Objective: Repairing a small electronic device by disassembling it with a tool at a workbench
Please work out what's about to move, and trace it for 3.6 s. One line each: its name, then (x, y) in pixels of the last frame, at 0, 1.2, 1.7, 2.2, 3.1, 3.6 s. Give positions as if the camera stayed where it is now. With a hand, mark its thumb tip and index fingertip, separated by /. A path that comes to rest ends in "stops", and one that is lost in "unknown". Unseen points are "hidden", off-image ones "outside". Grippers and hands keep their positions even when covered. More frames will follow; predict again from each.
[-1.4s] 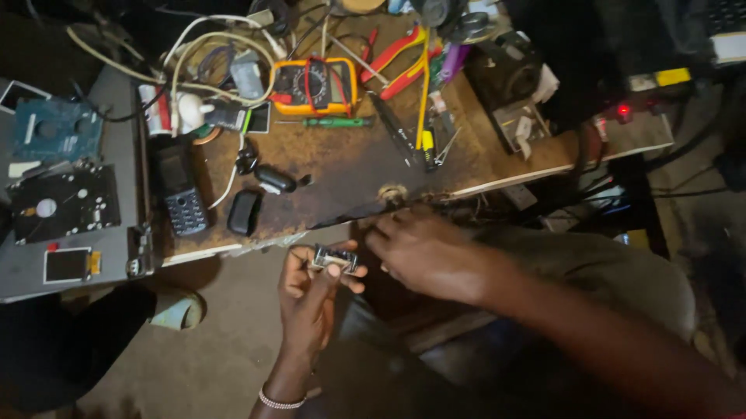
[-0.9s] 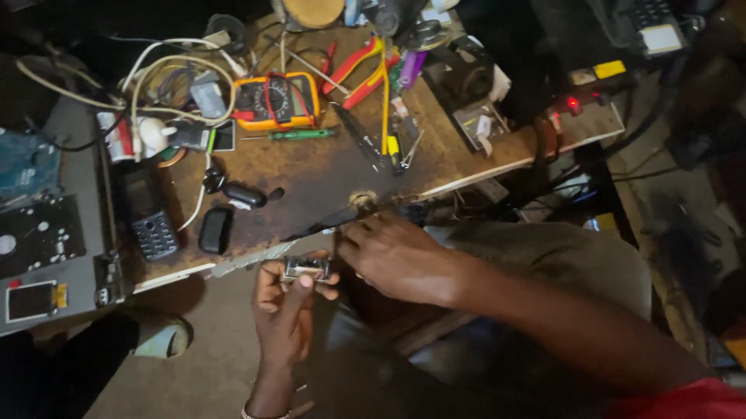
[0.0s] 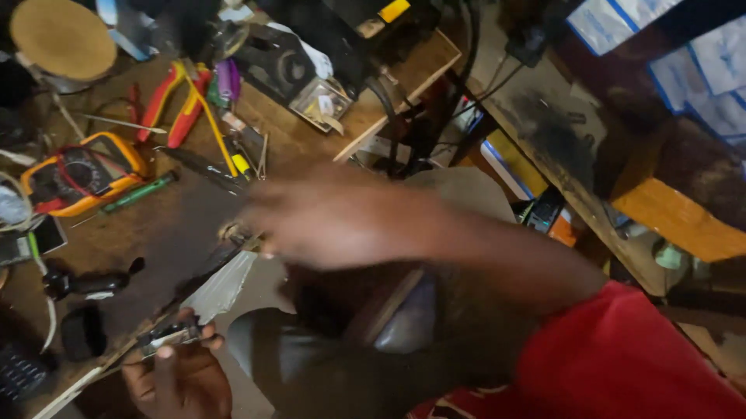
small black earbud case inner module: (170, 334) (197, 328) (198, 330) (203, 329) (203, 328) (194, 330)
small flat metal blade: hidden hidden hidden hidden (565, 166) (535, 107)
left hand: (165, 349)/(148, 336) (190, 338)/(177, 336) (193, 340)/(178, 339) (198, 338)/(182, 336) (198, 337)/(184, 331) (192, 339)/(169, 339)
right hand: (283, 238)/(247, 226) (555, 132)/(563, 121) (572, 141)/(573, 145) (564, 169)/(572, 164) (555, 170)/(563, 170) (533, 128)/(535, 113)

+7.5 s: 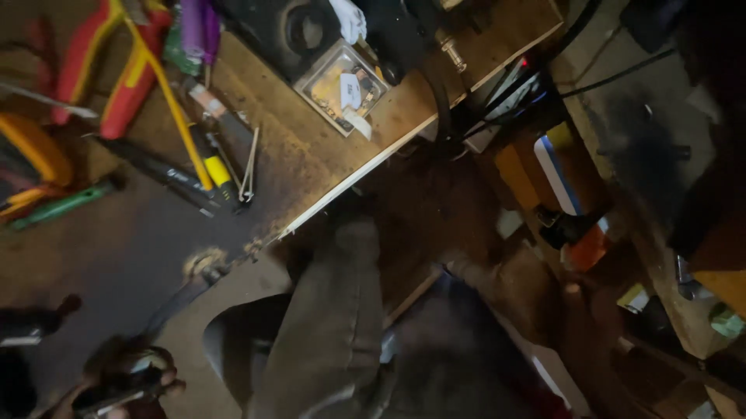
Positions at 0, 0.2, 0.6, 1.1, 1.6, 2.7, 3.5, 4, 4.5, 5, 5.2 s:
small black earbud case inner module: hidden (113, 410) (137, 413) (208, 383) (159, 353) (146, 378) (144, 400) (143, 409) (146, 416) stops
small flat metal blade: hidden hidden hidden hidden outside (125, 415) outside outside outside outside outside
right hand: (577, 293)/(573, 291) (572, 276)/(563, 270) (580, 287)/(574, 276) (581, 292)/(572, 276) outside/(383, 364) (126, 416)/(108, 411) outside outside outside outside outside

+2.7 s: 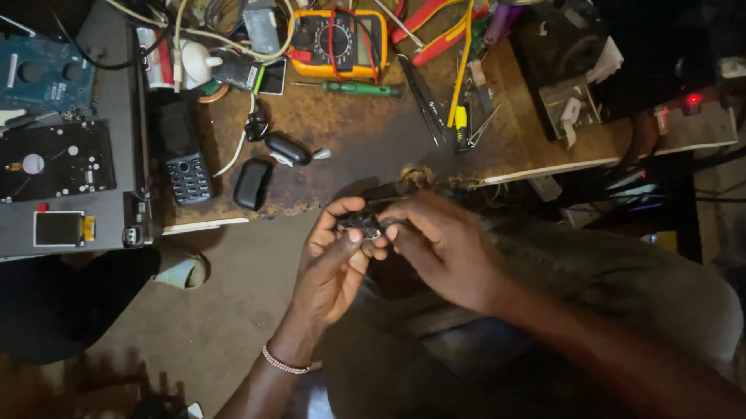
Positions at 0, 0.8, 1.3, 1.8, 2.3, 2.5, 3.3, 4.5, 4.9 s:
small black earbud case inner module: (359, 223) (359, 235) (361, 239) (364, 243) (364, 244) stops
small flat metal blade: (390, 222) (383, 235) (389, 239) (389, 247) (389, 250) (389, 251) (390, 257) (384, 252) (383, 248)
left hand: (359, 235)/(359, 203) (361, 253)/(359, 214) (363, 256)/(359, 216) (369, 257)/(362, 218) (368, 260)/(363, 221) (368, 261)/(364, 221) (365, 264)/(362, 223) (362, 270)/(367, 229) (360, 271)/(371, 227)
right hand: (393, 222)/(380, 215) (385, 241)/(379, 233) (384, 245)/(384, 237) (383, 250)/(386, 243) (381, 257)/(387, 250) (381, 257)/(386, 248) (382, 261)/(392, 262) (386, 246)/(372, 250) (385, 249)/(374, 249)

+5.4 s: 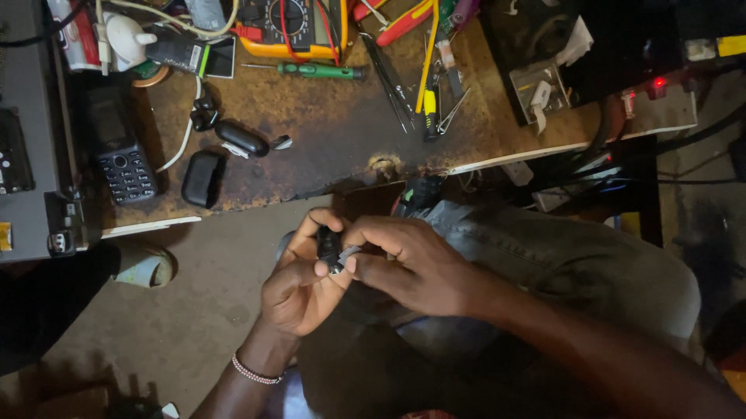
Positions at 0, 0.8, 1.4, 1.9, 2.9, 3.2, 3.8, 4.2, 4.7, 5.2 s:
small black earbud case inner module: (330, 249) (330, 247) (329, 245) (333, 242) (333, 240) (333, 240) (331, 239) (330, 241) (333, 245) (318, 236)
small flat metal blade: (350, 253) (350, 251) (353, 245) (362, 240) (361, 238) (360, 237) (361, 239) (361, 246) (393, 239) (432, 231)
left hand: (325, 268)/(334, 228) (325, 266)/(335, 226) (323, 263)/(333, 223) (327, 259)/(332, 220) (335, 256)/(331, 218) (337, 254)/(330, 217) (343, 253)/(329, 218) (348, 257)/(328, 222) (355, 259)/(331, 229) (332, 251)/(313, 222)
right hand: (348, 249)/(340, 258) (348, 250)/(339, 252) (351, 248)/(346, 250) (360, 238)/(351, 238) (360, 240)/(345, 233) (358, 242)/(345, 236) (358, 244)/(354, 238) (352, 247)/(358, 246) (353, 250)/(366, 251) (450, 215)/(434, 207)

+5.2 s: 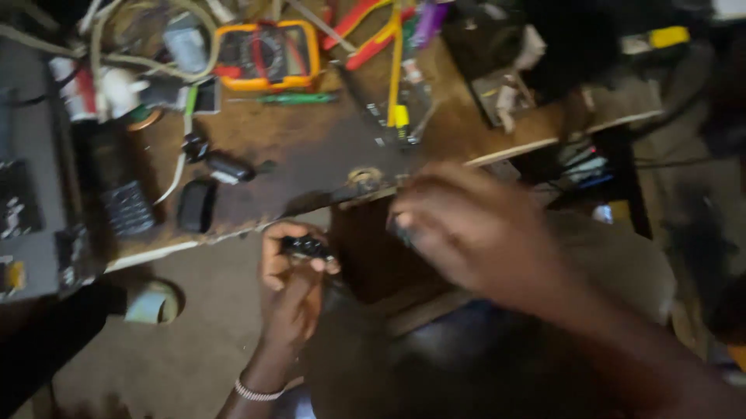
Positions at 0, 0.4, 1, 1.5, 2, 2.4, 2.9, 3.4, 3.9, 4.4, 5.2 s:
small black earbud case inner module: (307, 249) (315, 251) (322, 248) (304, 242) (300, 236) (298, 235) (294, 237) (294, 243) (302, 250) (302, 251) (304, 256)
straight black tweezers: (356, 95) (356, 95) (356, 95) hidden hidden hidden hidden (339, 136) (326, 254) (320, 256) (320, 260)
left hand: (320, 261)/(301, 237) (320, 260)/(307, 240) (329, 260)/(317, 235) (303, 257)/(296, 232) (302, 248)/(294, 225) (299, 248)/(296, 222) (293, 251)/(293, 222) (292, 254)/(295, 227) (301, 263)/(304, 233) (301, 263)/(305, 236) (303, 266)/(309, 238)
right hand: (415, 214)/(402, 209) (683, 169)/(681, 170) (710, 222)/(713, 219) (422, 161)/(425, 165) (370, 113)/(356, 73) (360, 137)/(340, 134) (357, 140)/(344, 130) (346, 148)/(348, 141) (356, 269)/(311, 248) (329, 262)/(311, 251) (331, 258)/(321, 260)

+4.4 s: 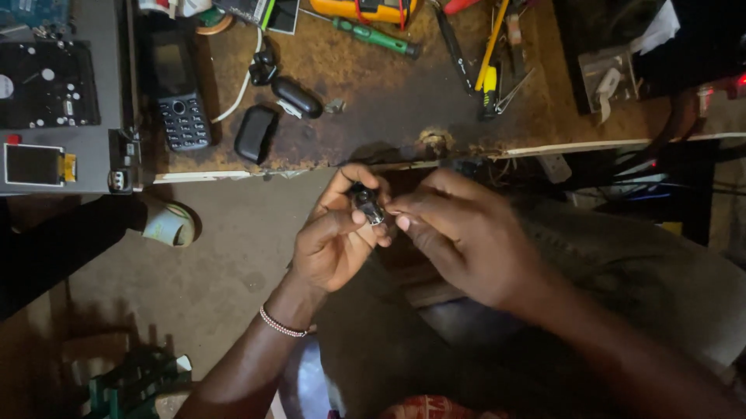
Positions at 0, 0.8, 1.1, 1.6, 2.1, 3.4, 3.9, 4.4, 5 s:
straight black tweezers: (396, 213) (395, 217) (396, 218) (396, 219) (398, 223) (403, 222) (403, 227) (426, 220) (426, 222)
left hand: (365, 216)/(372, 188) (371, 220)/(378, 192) (371, 218)/(379, 192) (372, 220)/(379, 192) (377, 221)/(382, 193) (379, 225)/(381, 195) stops
right hand: (404, 221)/(385, 206) (406, 217)/(396, 218) (401, 219)/(395, 215) (402, 219)/(395, 220) (406, 223)/(401, 223) (405, 222)/(404, 226) (406, 225)/(407, 230) (389, 230)/(402, 222) (391, 230)/(399, 226)

